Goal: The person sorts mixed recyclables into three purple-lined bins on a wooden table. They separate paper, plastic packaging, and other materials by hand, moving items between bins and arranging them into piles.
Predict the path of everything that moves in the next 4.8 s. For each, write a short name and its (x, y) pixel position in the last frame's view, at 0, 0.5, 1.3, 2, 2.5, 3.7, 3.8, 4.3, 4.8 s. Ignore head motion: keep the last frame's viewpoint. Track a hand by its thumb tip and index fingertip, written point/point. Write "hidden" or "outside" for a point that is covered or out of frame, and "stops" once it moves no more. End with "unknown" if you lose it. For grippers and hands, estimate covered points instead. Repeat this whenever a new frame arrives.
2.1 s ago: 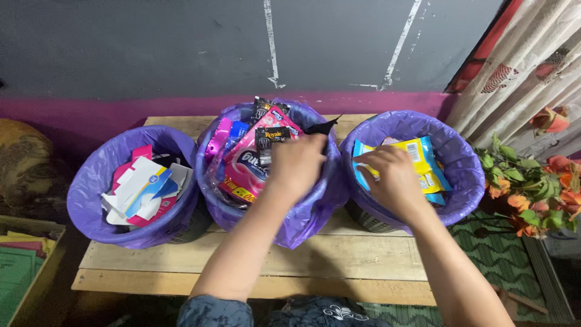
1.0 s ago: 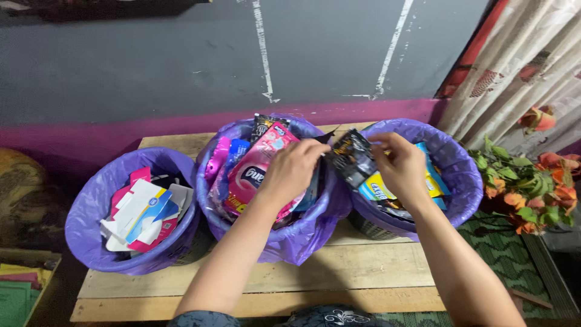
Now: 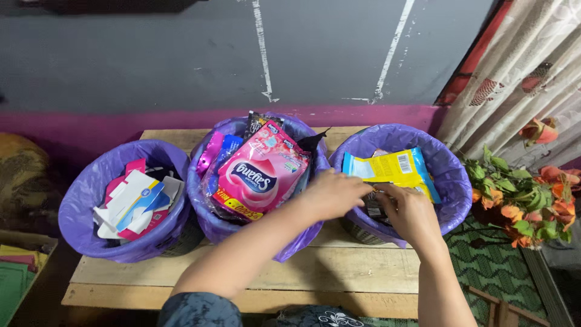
pink Sayang pouch: (261, 172) (255, 172) (347, 142) (390, 180) (384, 181) (392, 177) stops
black Royale sachet: (263, 123) (263, 123) (263, 123) (263, 123) (263, 123) (265, 145) (275, 145) (350, 172) (373, 188)
clear plastic wrapper: hidden hidden (218, 184) (218, 184) (218, 184) (218, 184) (218, 184) (233, 174) (221, 169)
left hand: (361, 206)/(367, 190) (234, 156)/(238, 137) (320, 155)/(325, 118) (368, 206)/(369, 189) (373, 217)/(349, 205) (255, 151)/(265, 138) (260, 156)/(271, 142) (278, 166)/(289, 159) (272, 128)/(276, 124)
right hand: (379, 196)/(378, 187) (290, 196)/(291, 187) (358, 181)/(362, 172) (388, 203)/(388, 197) (369, 210)/(372, 201) (289, 161)/(278, 146) (304, 162)/(295, 147) (339, 183)/(345, 160) (303, 199)/(312, 167)

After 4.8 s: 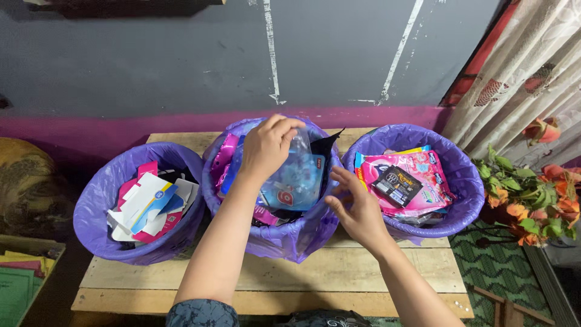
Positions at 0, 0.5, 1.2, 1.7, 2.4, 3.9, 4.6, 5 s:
clear plastic wrapper: (292, 163) (332, 159) (433, 176) (423, 186) (415, 184) (409, 184) (409, 184) hidden
blue Cling pouch: (284, 180) (284, 180) (284, 180) (284, 180) (284, 180) (286, 171) (343, 146) (413, 170)
left hand: (296, 128)/(299, 125) (315, 133)/(309, 107) (400, 202)/(394, 190) (389, 205)/(388, 198) (391, 200)/(389, 194) (255, 163)/(241, 143) (292, 163)/(279, 130) (380, 184)/(366, 138)
right hand: (326, 198)/(335, 167) (373, 175)/(379, 154) (423, 194)/(424, 183) (412, 209)/(415, 204) (408, 198)/(413, 197) (314, 181)/(317, 154) (378, 159)/(377, 146) (444, 181)/(446, 167)

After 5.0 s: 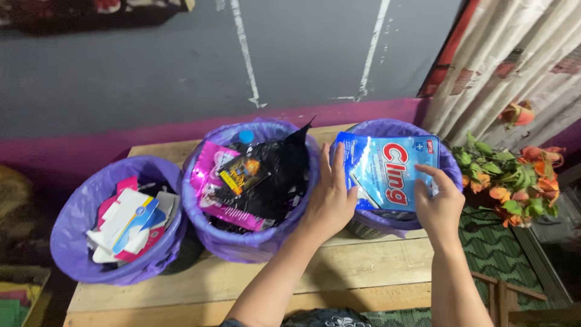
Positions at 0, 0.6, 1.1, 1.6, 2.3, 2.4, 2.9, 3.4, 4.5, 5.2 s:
blue Cling pouch: (386, 172) (389, 178) (394, 179) (386, 186) stops
black Royale sachet: (243, 174) (243, 174) (243, 174) (243, 174) (252, 175) (253, 176) (316, 171) (391, 166) (388, 183) (378, 193)
left hand: (354, 188)/(336, 143) (388, 207)/(367, 213) (390, 208)/(378, 213) (316, 195)/(322, 186) (239, 201)/(243, 178) (240, 202)/(242, 178) (264, 191)/(238, 153) (385, 196)/(387, 152) (390, 197)/(390, 179) (273, 174)/(271, 162)
right hand: (418, 179)/(420, 165) (393, 206)/(393, 202) (395, 208)/(393, 199) (372, 201)/(372, 196) (270, 196)/(260, 171) (274, 190)/(262, 175) (296, 167)/(288, 155) (410, 169)/(408, 150) (400, 192)/(400, 177) (306, 199)/(300, 185)

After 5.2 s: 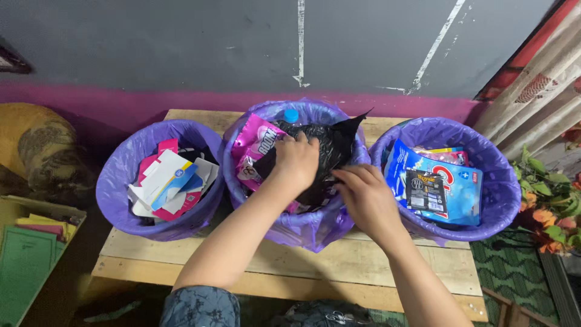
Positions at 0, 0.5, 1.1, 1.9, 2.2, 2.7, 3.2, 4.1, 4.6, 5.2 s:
black plastic bag with white label: (322, 159) (317, 157) (305, 152) (303, 134) (309, 150) (341, 149) (418, 153) (435, 181) (422, 189) (436, 192)
left hand: (308, 159)/(308, 146) (301, 145)/(315, 117) (292, 132)/(312, 103) (289, 119)/(288, 127) (299, 129)/(293, 135) (280, 121)/(275, 123) (332, 143)/(331, 130) (426, 193)/(423, 169) (405, 213)/(419, 194) (421, 187)/(425, 183)
right hand: (341, 189)/(338, 173) (317, 185)/(309, 165) (314, 174)/(336, 128) (306, 180)/(326, 148) (319, 164)/(347, 131) (387, 152)/(398, 144) (470, 165)/(487, 161) (437, 206)/(439, 199) (423, 222)/(434, 221) (448, 185)/(446, 178)

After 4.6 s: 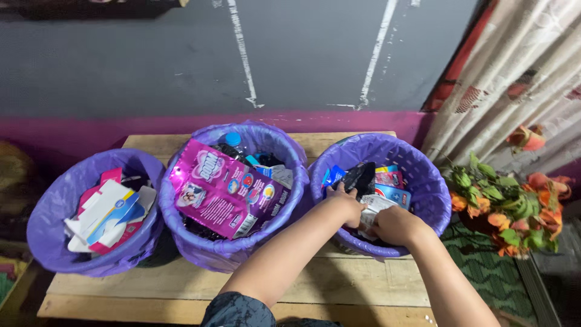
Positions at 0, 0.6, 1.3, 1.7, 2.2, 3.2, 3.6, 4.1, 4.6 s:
black plastic bag with white label: (368, 200) (374, 203) (352, 200) (352, 200) (352, 200) hidden hidden hidden hidden
magenta Boom pouch: (227, 191) (227, 191) (219, 189) (220, 193) (231, 167) (370, 168) (383, 187) (385, 192) (379, 194)
left hand: (353, 224)/(368, 204) (361, 198)/(366, 194) (225, 157)/(235, 151) (222, 160)/(228, 159) (213, 138)/(208, 127) (333, 172)/(344, 152) (347, 205)/(362, 176) (346, 223)/(367, 203) (350, 237)/(362, 205)
right hand: (370, 233)/(381, 231) (383, 196)/(382, 189) (239, 193)/(240, 171) (244, 200)/(250, 167) (266, 178)/(273, 163) (379, 215)/(381, 202) (389, 221)/(396, 217) (386, 227)/(390, 199) (382, 228)/(383, 202)

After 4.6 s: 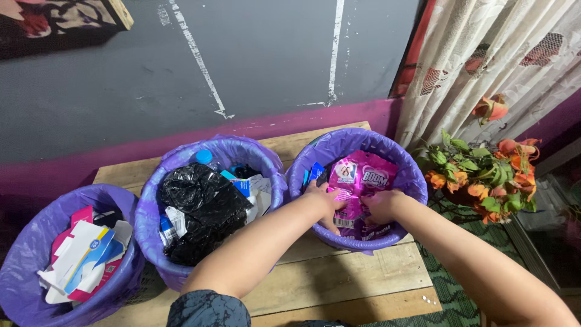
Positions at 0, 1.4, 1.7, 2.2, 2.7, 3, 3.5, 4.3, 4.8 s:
crumpled black plastic bag with label: (202, 207) (202, 207) (215, 204) (218, 209) (225, 203) (254, 191) (262, 172) (348, 184) (348, 197)
left hand: (336, 239)/(344, 205) (342, 202)/(340, 188) (232, 184)/(247, 174) (218, 189)/(225, 181) (173, 166)/(178, 153) (226, 211)/(210, 164) (219, 173)/(219, 163) (334, 221)/(338, 194) (337, 226)/(331, 213)
right hand: (366, 225)/(364, 198) (355, 183)/(352, 175) (296, 196)/(293, 190) (245, 219)/(230, 193) (257, 169)/(256, 163) (287, 152)/(283, 150) (275, 167)/(285, 128) (357, 188)/(361, 159) (351, 216)/(326, 188)

